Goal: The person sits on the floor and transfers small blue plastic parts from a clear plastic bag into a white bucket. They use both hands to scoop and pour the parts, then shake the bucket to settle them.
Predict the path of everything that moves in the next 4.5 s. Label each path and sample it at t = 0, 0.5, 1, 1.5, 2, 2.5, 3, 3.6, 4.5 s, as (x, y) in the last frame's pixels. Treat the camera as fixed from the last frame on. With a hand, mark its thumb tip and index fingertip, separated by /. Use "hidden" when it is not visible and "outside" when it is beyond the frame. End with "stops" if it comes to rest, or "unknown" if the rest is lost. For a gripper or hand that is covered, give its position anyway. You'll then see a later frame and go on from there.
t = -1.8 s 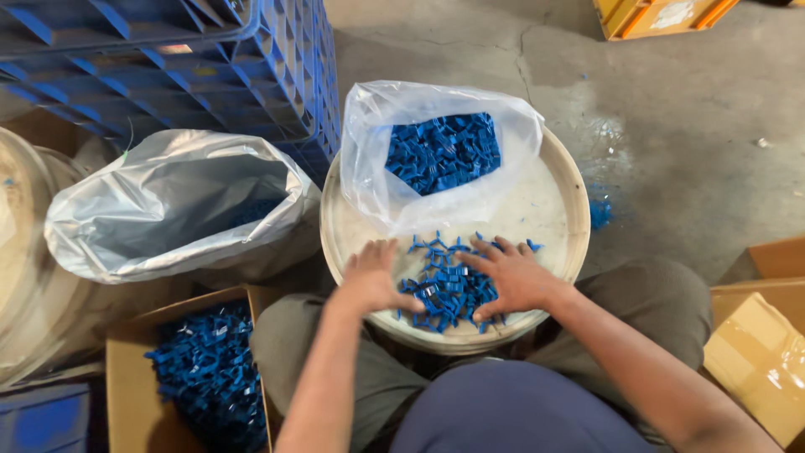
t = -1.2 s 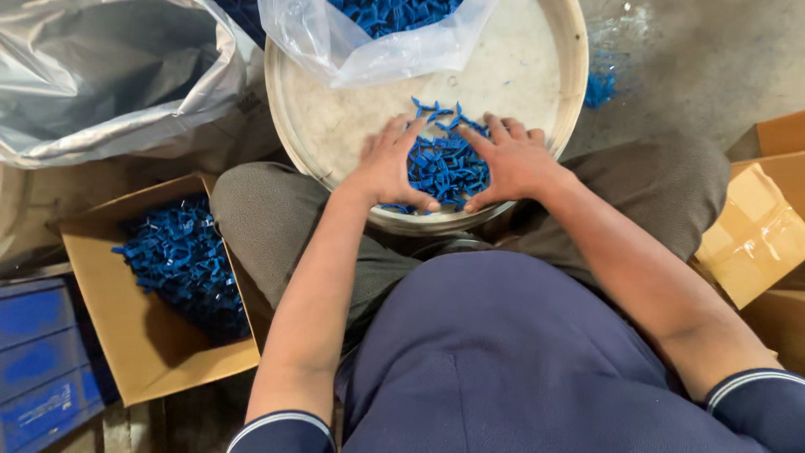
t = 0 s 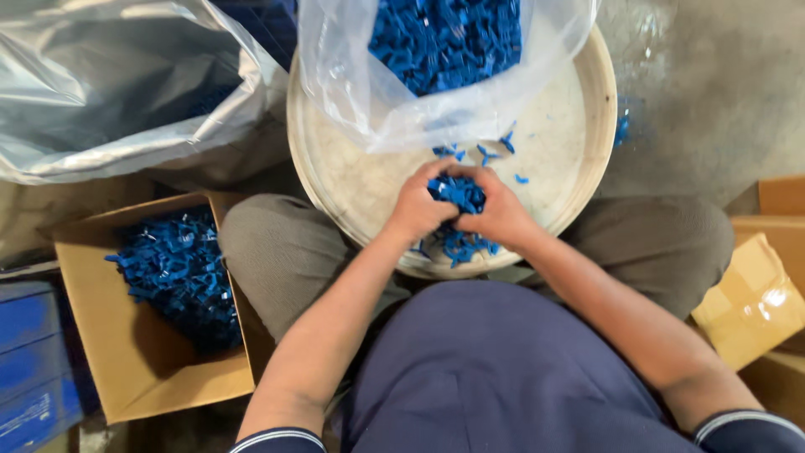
double handful of blue plastic parts: (457, 196) (486, 70) hidden hidden hidden hidden hidden hidden hidden
small bunch of blue plastic parts: hidden (465, 248) (465, 248) (462, 212) (468, 211) (458, 206) (463, 203) (452, 212) (444, 211)
left hand: (459, 209)/(456, 160) (482, 105)/(492, 8) (396, 190)/(388, 169) (462, 244)/(408, 171) (464, 227)/(443, 161) (438, 249)/(432, 180) (428, 248)/(416, 174) (435, 224)/(431, 200) (430, 246)/(415, 193)
right hand: (460, 224)/(454, 172) (479, 112)/(479, 32) (544, 114)/(557, 83) (417, 140)/(437, 107) (470, 204)/(469, 172) (472, 251)/(462, 173) (480, 235)/(475, 150) (463, 200)/(460, 175) (451, 236)/(441, 174)

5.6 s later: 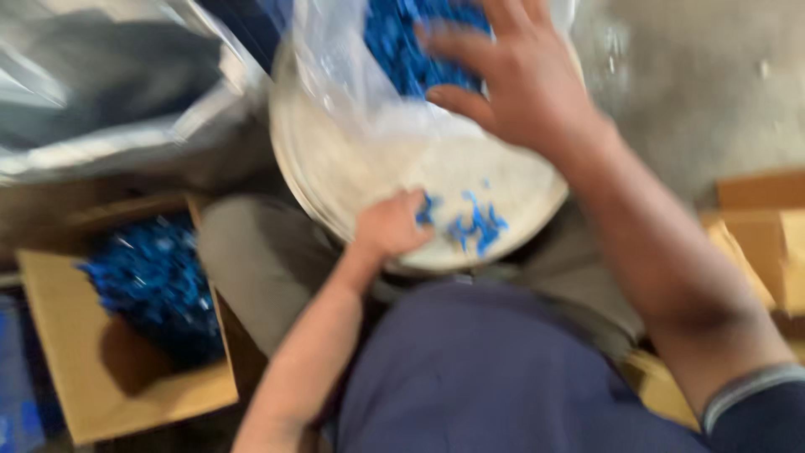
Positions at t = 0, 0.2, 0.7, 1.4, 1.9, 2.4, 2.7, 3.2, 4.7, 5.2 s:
small bunch of blue plastic parts: (475, 226) (475, 226) (460, 216) (476, 204) (475, 208) (480, 212) (473, 218) (486, 29) hidden hidden
left hand: (433, 229)/(422, 194) (445, 231)/(435, 179) (436, 216)/(433, 193) (429, 178)/(429, 173) (425, 183)/(432, 164) (424, 180)/(421, 194) (427, 183)/(424, 197) (469, 67)/(435, 2) (383, 172)/(345, 147) (381, 173)/(344, 150)
right hand: (459, 100)/(459, 61) (493, 148)/(507, 101) (462, 229)/(456, 215) (470, 215)/(470, 197) (472, 216)/(463, 204) (479, 216)/(472, 206) (475, 223)/(467, 215) (507, 70)/(504, 25) unknown

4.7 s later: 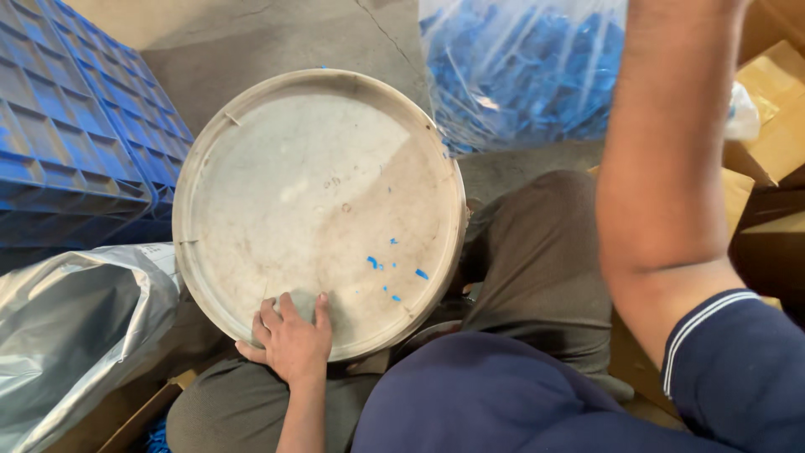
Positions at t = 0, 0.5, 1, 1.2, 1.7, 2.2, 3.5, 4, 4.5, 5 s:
clear plastic bag of blue parts: hidden hidden hidden (483, 91) (477, 104) (451, 143) stops
round white bucket lid: (320, 214) (320, 214) (320, 214) (320, 214) (320, 214) (320, 214) (336, 217) (312, 188) (344, 180) (332, 193)
white plastic bucket: hidden hidden hidden hidden hidden hidden (396, 330) (396, 330) (396, 330) (434, 279)
left hand: (323, 298)/(285, 296) (324, 298)/(288, 297) (328, 302)/(293, 304) (330, 307)/(295, 307) (327, 314)/(291, 312) (319, 310)/(279, 306) (196, 338)/(190, 324) (210, 304)/(206, 291) (229, 310)/(235, 310) (223, 299)/(238, 293)

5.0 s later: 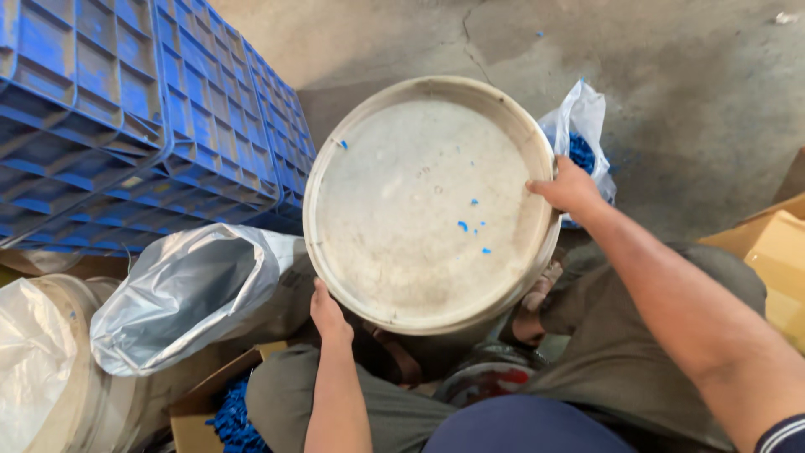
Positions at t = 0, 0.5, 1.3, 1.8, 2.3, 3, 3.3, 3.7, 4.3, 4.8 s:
round white bucket lid: (430, 201) (432, 236) (417, 228) (428, 219) (434, 252) (458, 235) (449, 229) (438, 235) (418, 200) (441, 213)
white plastic bucket: (516, 299) (448, 360) (525, 292) (526, 299) (474, 373) (458, 261) (456, 245) (462, 240) (422, 313) (422, 313)
left hand: (319, 281)/(330, 280) (331, 289)/(331, 287) (399, 293)/(387, 287) (334, 290)/(326, 292) (377, 349)/(367, 358) (324, 306)/(329, 321) (315, 309)/(323, 321) (309, 308)/(326, 305) (334, 265)/(308, 248) (353, 252)/(342, 261)
right hand: (530, 186)/(556, 163) (539, 200)/(558, 196) (511, 203)/(538, 167) (524, 202)/(548, 180) (504, 183)/(524, 172) (564, 206)/(582, 206) (568, 208)/(573, 195) (555, 212)/(551, 195) (516, 184)/(546, 142) (534, 193)/(580, 149)

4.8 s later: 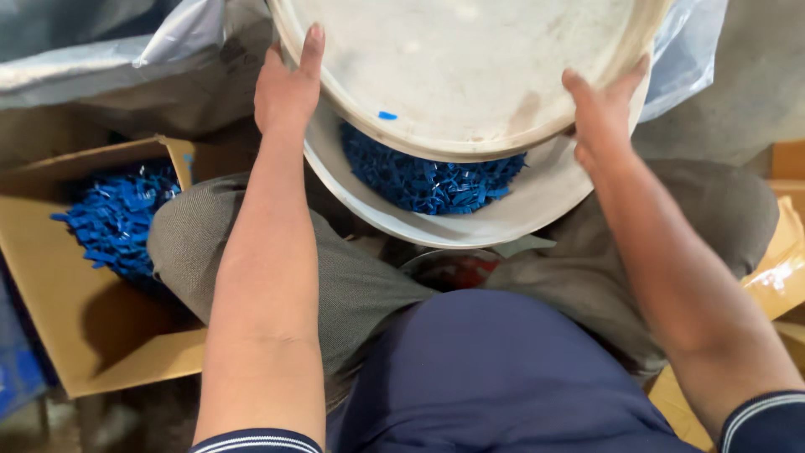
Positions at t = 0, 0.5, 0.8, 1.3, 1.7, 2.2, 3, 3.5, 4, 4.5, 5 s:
round white bucket lid: (465, 44) (456, 43) (464, 36) (385, 10) outside (476, 1) (466, 38) (475, 52) (462, 47) (463, 36) (474, 42)
handful of blue plastic parts: hidden hidden hidden hidden hidden (447, 198) (496, 46) (460, 59) stops
left hand: (318, 32)/(279, 40) (354, 51)/(288, 34) (340, 53)/(284, 54) (359, 70)/(305, 64) (343, 73)/(295, 70) (345, 50)/(297, 47) (354, 40)/(300, 41) (349, 51)/(299, 57) (334, 62)/(292, 55) (330, 57)/(287, 49) (337, 59)/(289, 53)
right hand: (575, 81)/(649, 54) (610, 39)/(636, 28) (493, 165)/(496, 151) (416, 169)/(422, 130) (413, 200)/(404, 157) (440, 213)/(422, 187) (523, 90)/(540, 2) (520, 152)/(516, 143) (477, 130)/(474, 109) (456, 177)/(450, 154) (453, 212)/(450, 201)

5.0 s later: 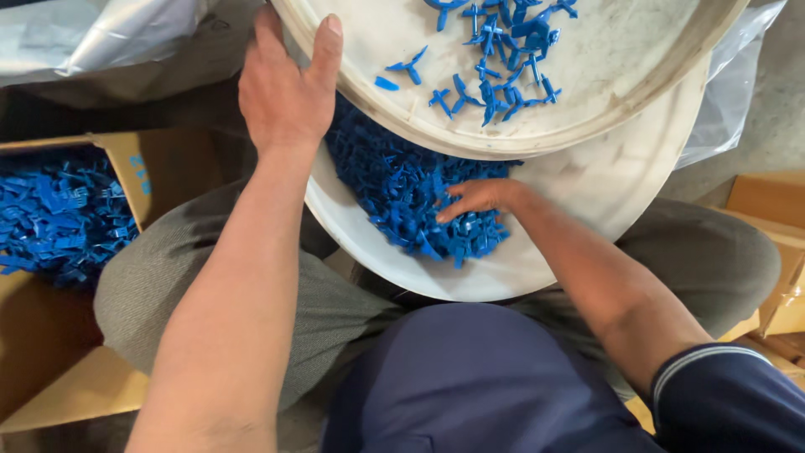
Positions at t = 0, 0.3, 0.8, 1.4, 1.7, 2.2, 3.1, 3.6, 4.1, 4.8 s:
round white bucket lid: (509, 44) (517, 44) (517, 45) outside outside (477, 53) (487, 81) (481, 88) (493, 83) (490, 31)
handful of blue plastic parts: (463, 226) (466, 239) (473, 241) (559, 169) (500, 22) stops
handful of blue plastic parts: hidden hidden hidden hidden hidden hidden (414, 215) (433, 222) (440, 222) (489, 225)
left hand: (339, 30)/(276, 6) (347, 16)/(287, 16) (352, 18)/(303, 28) (355, 32)/(297, 9) (344, 56)/(288, 38) (320, 33)/(260, 9) (328, 41)/(271, 19) (330, 43)/(278, 35) (323, 31)/(273, 20) (341, 19)/(283, 8)
right hand: (440, 225)/(436, 208) (444, 236)/(446, 204) (488, 216)/(459, 208) (631, 109)/(558, 77) (590, 23)/outside (483, 186)/(481, 170) (394, 230)/(391, 194) (411, 228)/(401, 201) (423, 227)/(408, 200) (504, 222)/(476, 194)

